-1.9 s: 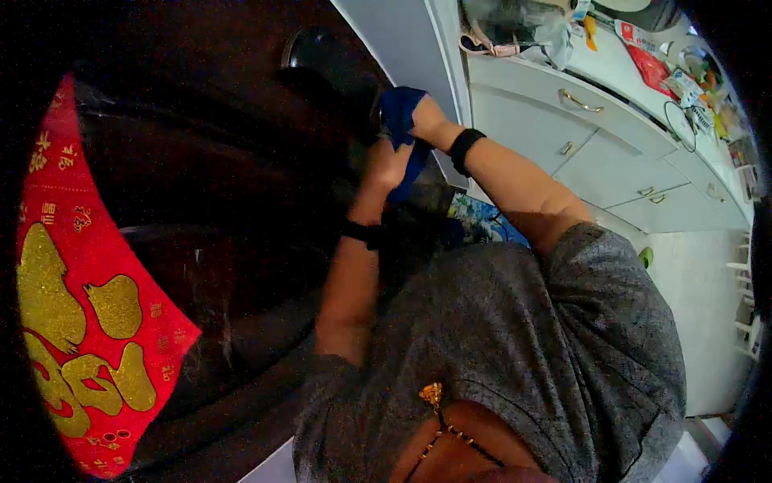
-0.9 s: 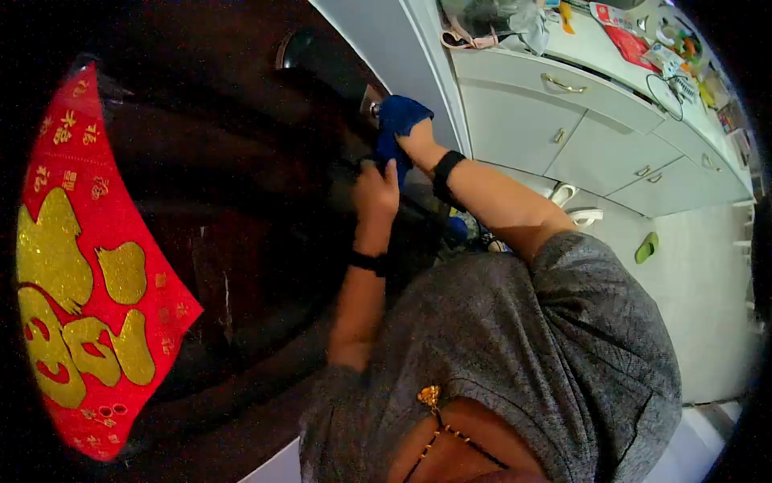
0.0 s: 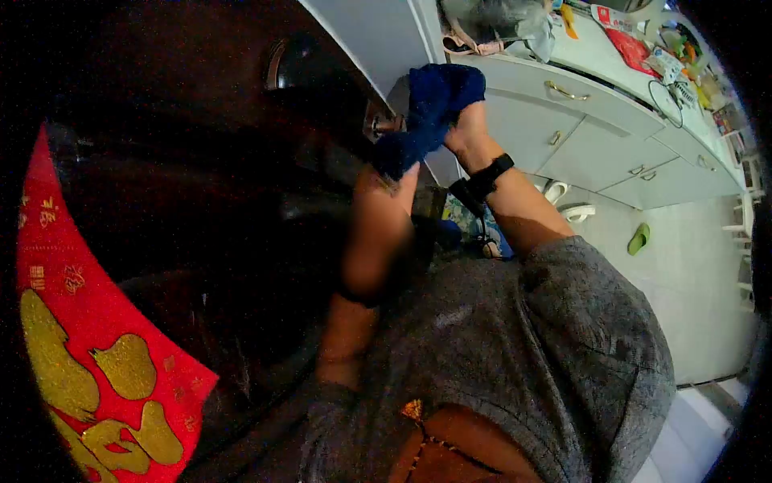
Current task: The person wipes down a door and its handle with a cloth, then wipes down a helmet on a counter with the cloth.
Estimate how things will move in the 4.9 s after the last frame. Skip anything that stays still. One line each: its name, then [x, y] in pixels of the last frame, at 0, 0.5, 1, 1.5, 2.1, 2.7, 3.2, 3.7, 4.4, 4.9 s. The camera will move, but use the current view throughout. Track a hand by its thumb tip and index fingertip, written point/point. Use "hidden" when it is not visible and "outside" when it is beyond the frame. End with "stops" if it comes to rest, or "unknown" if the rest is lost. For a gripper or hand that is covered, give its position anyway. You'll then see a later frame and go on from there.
blue cloth: [431, 109] [405, 156] [420, 209] [397, 132] [389, 120] outside outside [442, 110] [458, 158] [458, 112]
left hand: [418, 172]/[412, 190] [380, 206]/[372, 206] [408, 207]/[402, 202] [389, 170]/[374, 174] [399, 152]/[370, 152] [381, 88]/[362, 92] [402, 18]/[355, 0] [453, 133]/[439, 116] [457, 186]/[455, 181] [455, 142]/[456, 134]
right hand: [456, 75]/[430, 77] [393, 154]/[391, 155] [416, 183]/[410, 192] [390, 156]/[390, 162] [394, 131]/[399, 139] outside outside [446, 107]/[447, 103] [450, 161]/[454, 156] [447, 120]/[452, 113]

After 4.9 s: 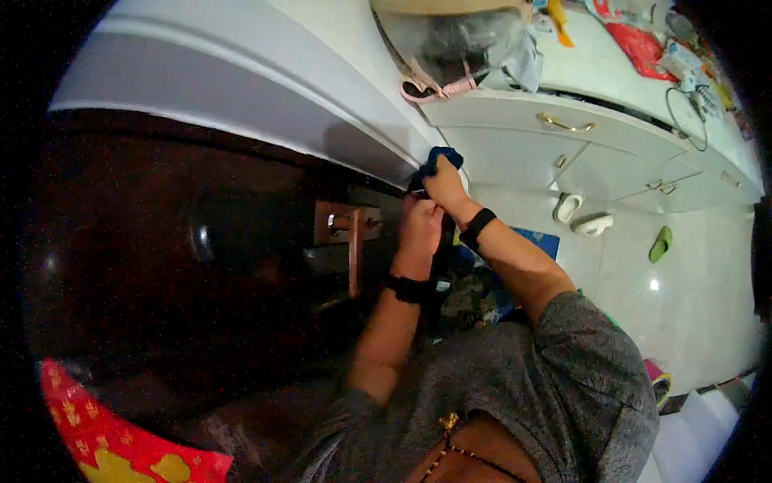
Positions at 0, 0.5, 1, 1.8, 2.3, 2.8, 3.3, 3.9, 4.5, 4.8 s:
blue cloth: [437, 164] [276, 179] [320, 225] [266, 206] [196, 241] [331, 193] [166, 172] [325, 188] [58, 189] hidden
left hand: [433, 206]/[432, 197] [340, 240]/[315, 203] [371, 261]/[344, 248] [363, 247]/[353, 246] [368, 243]/[356, 237] [364, 252]/[352, 251] [362, 251]/[350, 254] [364, 251]/[352, 249] [368, 252]/[345, 239] [370, 241]/[356, 227]
right hand: [424, 176]/[429, 166] [292, 212]/[261, 147] [329, 234]/[319, 214] [268, 204]/[248, 178] [213, 218]/[199, 198] [325, 188]/[316, 183] [209, 203]/[175, 158] [326, 193]/[322, 175] [59, 201]/[45, 190] unknown

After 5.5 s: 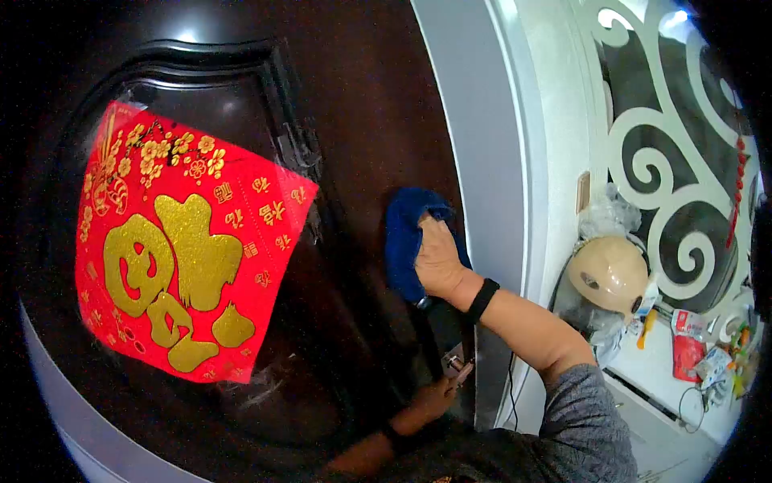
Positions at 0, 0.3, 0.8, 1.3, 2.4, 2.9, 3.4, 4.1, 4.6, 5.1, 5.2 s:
blue cloth: [407, 237] [333, 175] [359, 213] [392, 273] [595, 410] outside hidden hidden hidden hidden hidden
dark brown door with lever handle: [320, 350] [320, 350] [320, 350] [320, 350] [329, 459] outside outside hidden hidden outside outside
left hand: [455, 389]/[448, 383] [456, 388]/[464, 369] [467, 378]/[466, 365] [471, 379]/[461, 375] outside outside unknown
right hand: [413, 243]/[407, 219] [345, 179]/[345, 161] [371, 211]/[370, 196] [400, 252]/[392, 236] [594, 416]/[575, 399] outside unknown

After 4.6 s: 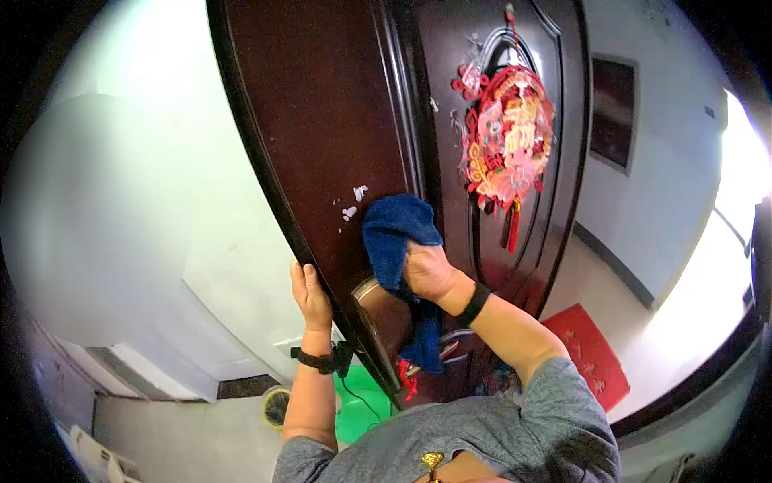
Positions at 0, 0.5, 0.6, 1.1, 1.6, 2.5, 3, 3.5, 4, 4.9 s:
blue cloth: [396, 242] [317, 178] [334, 193] [467, 241] [463, 286] [529, 260] [486, 311] [434, 376] [358, 323] [410, 391]
dark brown door with lever handle: [464, 235] [477, 257] [475, 258] [484, 250] [484, 250] [484, 250] [484, 250] [484, 250] [484, 265] [500, 262]
left hand: [304, 265]/[309, 256] [302, 255]/[312, 249] [304, 254]/[313, 250] [457, 310]/[415, 274] [451, 345]/[442, 327] [449, 331]/[445, 331] [449, 397]/[442, 388] [397, 419]/[387, 414] [318, 302]/[320, 288] [406, 338]/[419, 322]
right hand: [387, 255]/[372, 237] [320, 208]/[301, 186] [338, 221]/[318, 201] [445, 243]/[440, 222] [461, 280]/[453, 267] [553, 210]/[536, 204] [488, 274]/[482, 264] [463, 334]/[447, 308] [403, 365]/[386, 304] [420, 387]/[439, 368]

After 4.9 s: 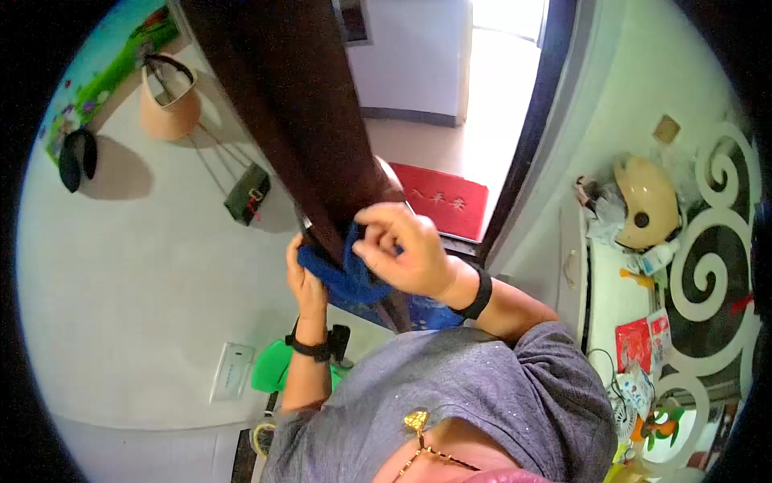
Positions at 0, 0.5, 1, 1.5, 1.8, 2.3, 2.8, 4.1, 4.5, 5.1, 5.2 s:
blue cloth: [347, 275] [479, 216] [510, 184] [514, 155] [510, 150] [512, 151] [524, 150] [652, 183] [662, 192] [665, 184] [661, 178]
dark brown door with lever handle: [320, 151] [395, 116] [423, 91] [445, 78] [444, 76] [445, 82] [451, 65] stops
left hand: [303, 252]/[300, 235] [432, 201]/[433, 183] [481, 167]/[488, 155] [500, 141]/[513, 131] [506, 140]/[512, 128] [506, 140]/[513, 128] [493, 118]/[496, 111] [654, 178]/[659, 165] [673, 187]/[674, 185] [665, 181]/[661, 175] [654, 179]/[656, 168]
right hand: [355, 250]/[356, 219] [521, 194]/[524, 188] [534, 182]/[535, 179] [518, 160]/[522, 158] [509, 152]/[512, 149] [510, 158]/[513, 158] [570, 179]/[570, 178] [648, 185]/[667, 189] [670, 182]/[673, 189] [678, 188]/[676, 203] [673, 183]/[673, 197]

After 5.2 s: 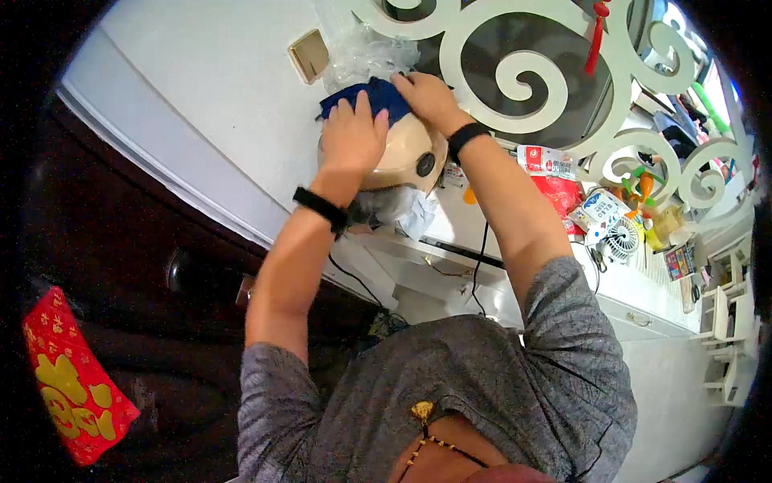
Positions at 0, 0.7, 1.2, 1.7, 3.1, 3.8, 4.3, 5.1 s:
blue cloth: [376, 99] [386, 134] [393, 106] [405, 139] [390, 140] [394, 111] [388, 104] [379, 122]
left hand: [380, 116]/[360, 102] [370, 136]/[355, 102] [394, 121]/[371, 94] [386, 125]/[368, 95] [372, 143]/[357, 110] [385, 120]/[373, 90] [391, 77]/[394, 82] [380, 144]/[349, 117]
right hand: [391, 83]/[402, 86] [397, 160]/[413, 127] [404, 85]/[411, 87] [412, 165]/[427, 137] [395, 166]/[408, 137] [397, 85]/[403, 90] [404, 89]/[408, 82] [408, 87]/[411, 83]

